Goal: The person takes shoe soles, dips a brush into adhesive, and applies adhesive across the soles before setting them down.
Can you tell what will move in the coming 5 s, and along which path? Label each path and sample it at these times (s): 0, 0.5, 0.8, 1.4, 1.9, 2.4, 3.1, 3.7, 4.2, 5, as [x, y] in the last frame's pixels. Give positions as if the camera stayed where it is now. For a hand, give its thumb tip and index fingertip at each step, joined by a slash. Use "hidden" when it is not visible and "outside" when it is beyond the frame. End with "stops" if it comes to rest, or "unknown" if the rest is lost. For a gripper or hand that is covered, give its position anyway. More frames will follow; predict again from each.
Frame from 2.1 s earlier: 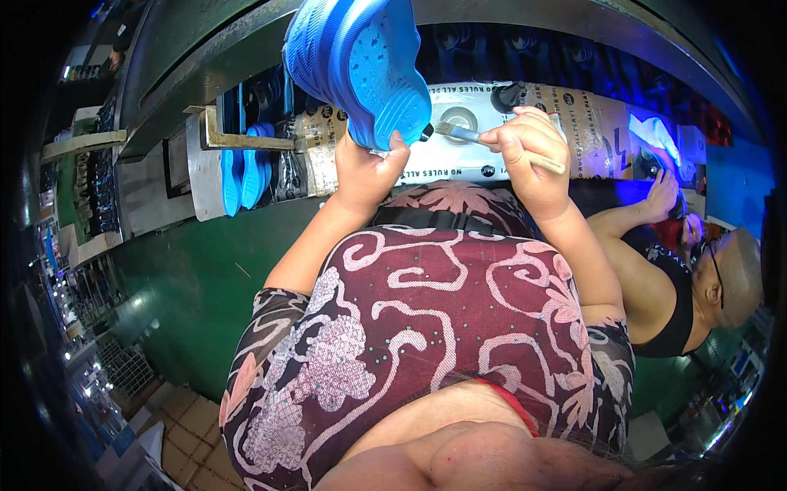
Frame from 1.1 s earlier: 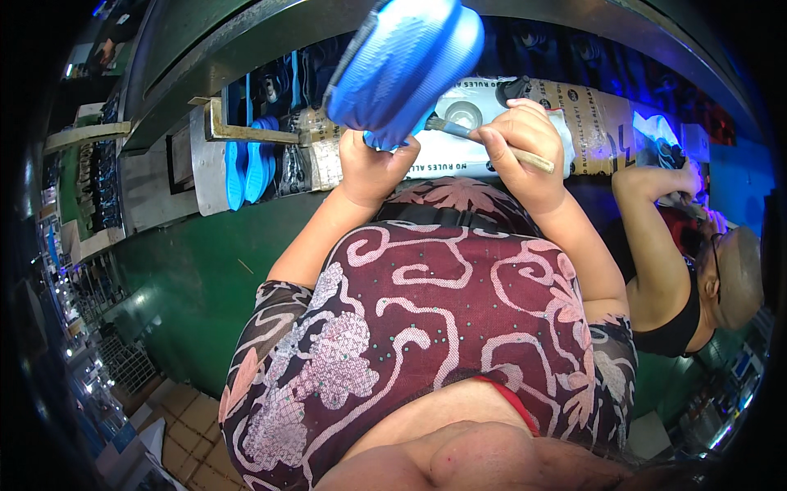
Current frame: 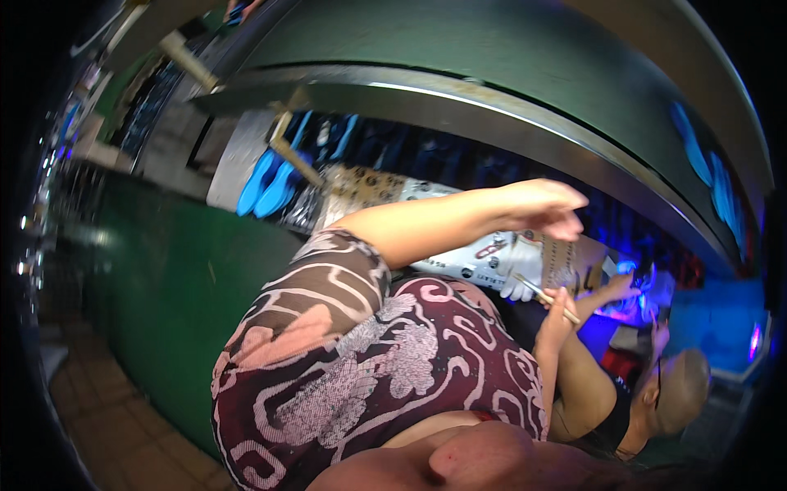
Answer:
wooden-handled glue brush: [547, 298] [486, 249] [460, 242] [448, 230] [440, 230] hidden hidden hidden hidden [498, 246]
blue shoe sole: [278, 188] [278, 188] [294, 188] [277, 200] [288, 208] hidden hidden hidden hidden hidden
blue shoe sole: hidden hidden hidden [229, 140] [229, 140] [229, 140] [278, 203] [351, 232] [359, 206] [357, 203]
blue shoe sole: hidden hidden hidden [215, 183] [215, 183] [215, 183] [223, 198] [278, 228] [305, 197] [332, 204]
blue shoe sole: [256, 184] [256, 184] [256, 184] [256, 184] hidden hidden [252, 213] [312, 245] [320, 208] hidden
left hand: [570, 194]/[574, 201] [259, 214]/[260, 223] [274, 211]/[277, 211] [244, 208]/[248, 210] [273, 229]/[281, 229] [225, 221]/[228, 225] [250, 207]/[263, 213] [322, 244]/[323, 241] [319, 226]/[299, 223] [339, 231]/[331, 217]
right hand: [561, 290]/[546, 292] [509, 237]/[493, 244] [480, 226]/[466, 235] [465, 216]/[454, 225] [457, 213]/[446, 223] [366, 186]/[363, 194] [289, 219]/[310, 194] [362, 243]/[371, 219] [395, 215]/[408, 204] [510, 240]/[497, 240]

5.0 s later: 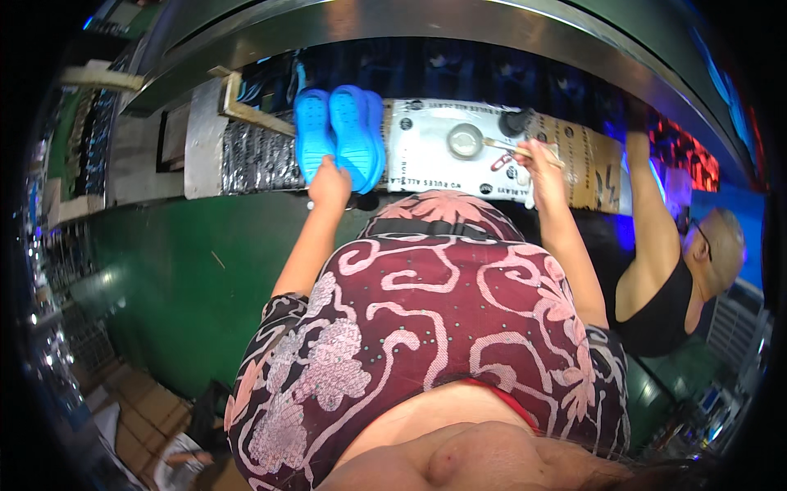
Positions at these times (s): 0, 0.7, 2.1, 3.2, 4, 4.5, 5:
wooden-handled glue brush: [523, 151] [489, 138] [482, 165] [481, 165] [514, 171] [572, 206] [560, 202]
blue shoe sole: [354, 135] [353, 140] [370, 68] [378, 83] [367, 76] [658, 48] hidden
left hand: [343, 170]/[330, 157] [340, 161]/[323, 150] [402, 141]/[388, 111] [404, 146]/[395, 124] [405, 133]/[392, 95] [633, 47]/[632, 57] [393, 97]/[397, 79]
right hand: [535, 143]/[520, 144] [476, 130]/[480, 132] [480, 154]/[471, 159] [472, 158]/[466, 160] [510, 157]/[503, 164] [590, 197]/[569, 197] [572, 191]/[553, 191]

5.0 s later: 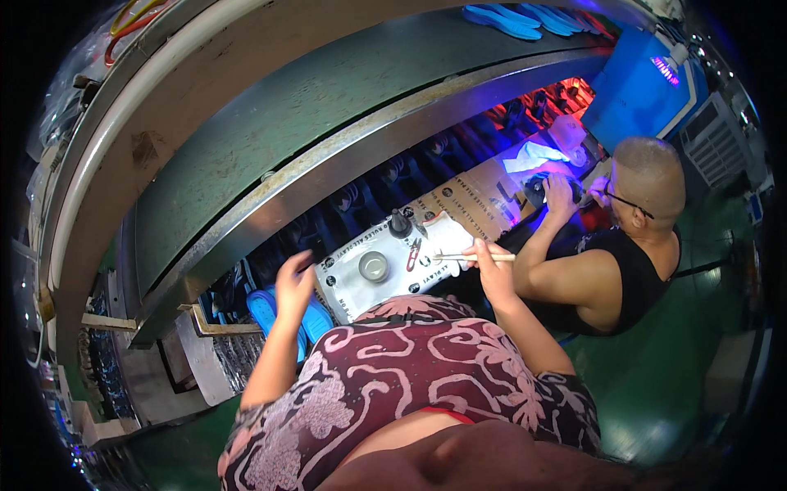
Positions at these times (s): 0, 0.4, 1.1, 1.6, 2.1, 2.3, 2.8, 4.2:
wooden-handled glue brush: [475, 258] [412, 254] [413, 257] [377, 289] [376, 286] [379, 288] [377, 296] [473, 273]
blue shoe sole: [267, 315] [280, 319] [270, 304] [267, 278] [269, 277] [269, 279] [268, 281] [454, 14]
left hand: [310, 272]/[305, 255] [283, 337]/[276, 334] [304, 318]/[290, 303] [313, 302]/[289, 280] [316, 304]/[293, 281] [315, 304]/[291, 281] [320, 304]/[296, 285] [348, 132]/[367, 129]
right hand: [476, 243]/[465, 254] [412, 238]/[405, 251] [419, 236]/[410, 251] [367, 283]/[375, 288] [367, 280]/[374, 284] [367, 286]/[376, 288] [365, 296]/[376, 294] [476, 256]/[465, 268]

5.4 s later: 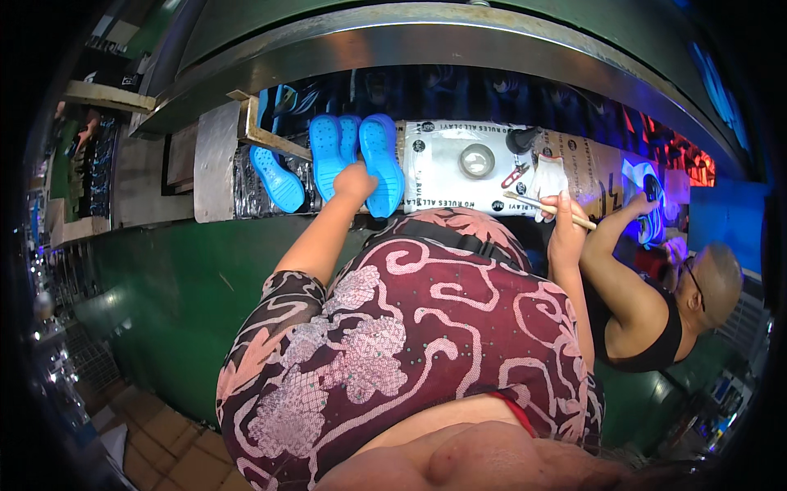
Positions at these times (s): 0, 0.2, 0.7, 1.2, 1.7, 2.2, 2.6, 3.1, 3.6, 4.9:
wooden-handled glue brush: [548, 209] [543, 206] [529, 197] [518, 196] [522, 201] [517, 199] [513, 200] [566, 223] [560, 235] [496, 166]
blue shoe sole: [382, 163] [376, 156] [372, 116] [415, 96] [414, 102] [417, 119] [410, 110] [469, 63] [710, 73] hidden
left hand: [367, 178]/[358, 169] [363, 171]/[363, 168] [401, 171]/[387, 142] [425, 167]/[416, 132] [427, 171]/[422, 142] [436, 166]/[438, 145] [434, 164]/[433, 132] [458, 150]/[450, 102] [649, 33]/[641, 45] [315, 183]/[320, 179]

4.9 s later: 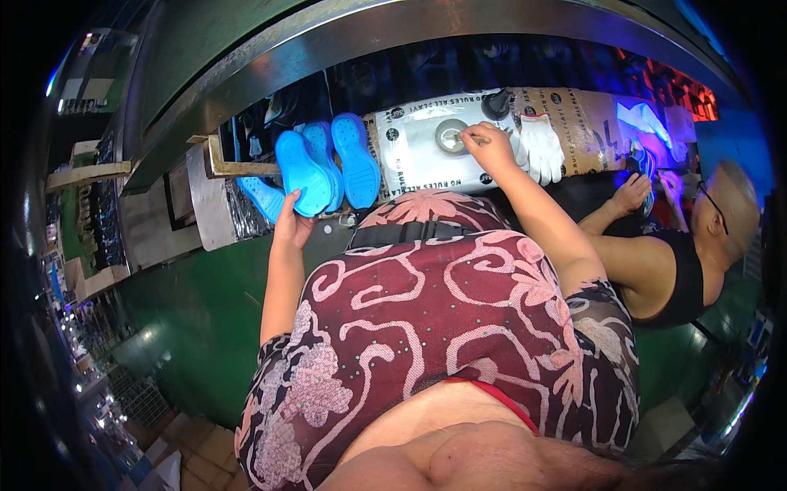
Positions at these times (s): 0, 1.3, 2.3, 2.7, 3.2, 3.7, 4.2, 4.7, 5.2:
wooden-handled glue brush: [473, 137] [479, 131] [461, 151] [462, 150] [449, 154] [447, 160] [448, 155] [514, 142] [519, 143]
blue shoe sole: [305, 172] [275, 166] [338, 81] [329, 90] [319, 96] [307, 103] [345, 102] [293, 99] [317, 144]
left hand: [299, 192]/[306, 188] [317, 198]/[296, 184] [376, 141]/[343, 108] [371, 144]/[339, 114] [367, 149]/[335, 122] [364, 149]/[306, 126] [369, 152]/[333, 125] [344, 140]/[317, 116] [309, 178]/[319, 156]
right hand: [464, 136]/[467, 134] [470, 126]/[470, 129] [455, 139]/[450, 146] [449, 137]/[451, 145] [438, 144]/[436, 149] [429, 150]/[437, 157] [428, 147]/[442, 155] [526, 119]/[505, 128] [535, 120]/[515, 128]

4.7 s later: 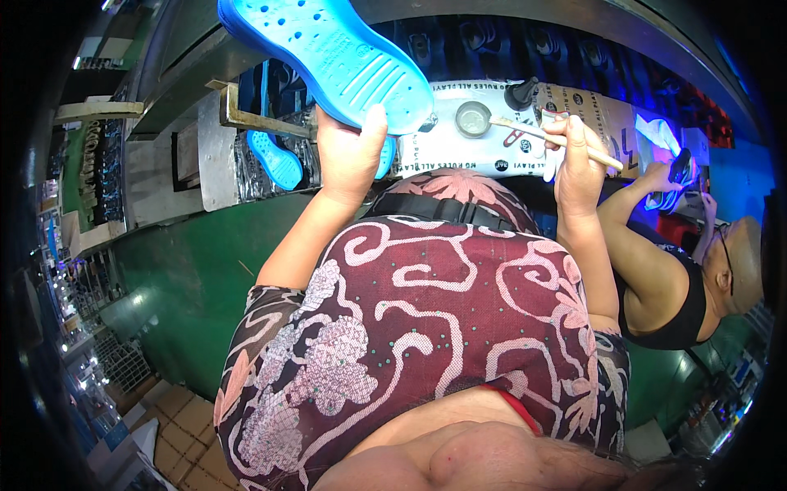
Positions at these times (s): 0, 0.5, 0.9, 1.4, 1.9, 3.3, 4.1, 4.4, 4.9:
wooden-handled glue brush: [556, 140] [557, 142] [553, 137] [577, 167] [571, 180] [545, 156] [479, 140] [471, 141] [480, 149]
blue shoe sole: hidden hidden hidden hidden hidden [345, 124] [337, 68] [336, 64] [329, 74]
blue shoe sole: [332, 55] [353, 108] [361, 123] [526, 66] hidden hidden hidden hidden hidden
left hand: [384, 108]/[355, 78] [343, 144]/[352, 122] [362, 132]/[378, 134] [490, 97]/[515, 83] [550, 21]/[556, 24] [359, 154]/[362, 143] [383, 133]/[366, 103] [383, 132]/[366, 102] [388, 134]/[378, 107]
right hand: [572, 120]/[548, 125] [577, 122]/[554, 126] [573, 118]/[552, 124] [589, 150]/[564, 156] [589, 168]/[567, 170] [556, 135]/[537, 145] [471, 125]/[468, 139] [462, 126]/[460, 137] [460, 139]/[466, 145]

